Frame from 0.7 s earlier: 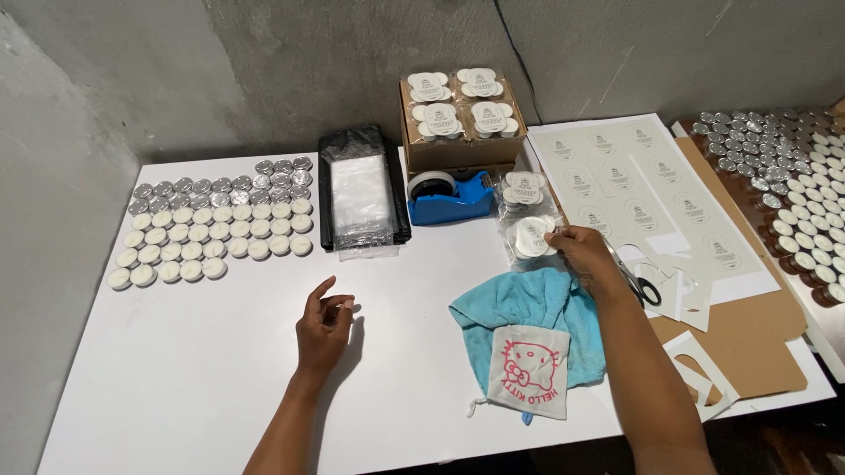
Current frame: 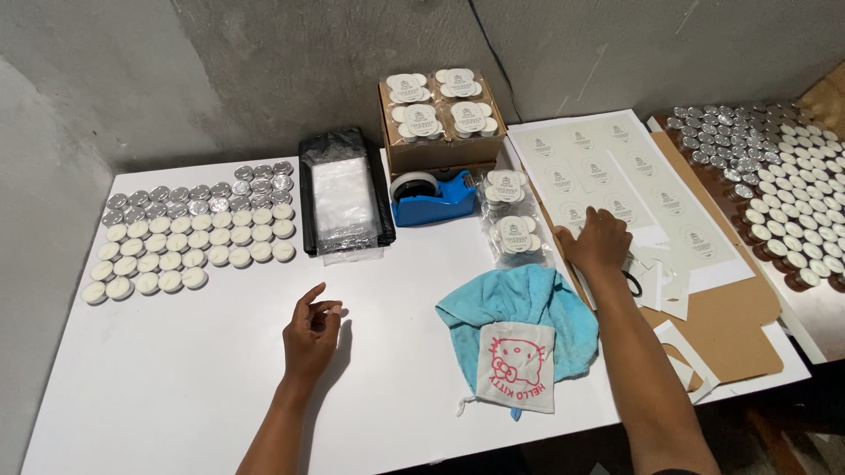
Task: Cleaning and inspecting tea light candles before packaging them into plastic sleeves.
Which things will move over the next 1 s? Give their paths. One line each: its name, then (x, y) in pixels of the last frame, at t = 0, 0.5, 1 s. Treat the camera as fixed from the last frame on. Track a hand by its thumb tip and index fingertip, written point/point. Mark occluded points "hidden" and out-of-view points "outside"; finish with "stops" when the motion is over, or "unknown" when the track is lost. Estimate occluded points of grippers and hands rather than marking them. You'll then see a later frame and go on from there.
cut sheet of sticker labels: (601, 193) (599, 194) (624, 150)
right hand: (560, 230)/(591, 212) (566, 214)/(572, 232) (624, 183)/(612, 201)

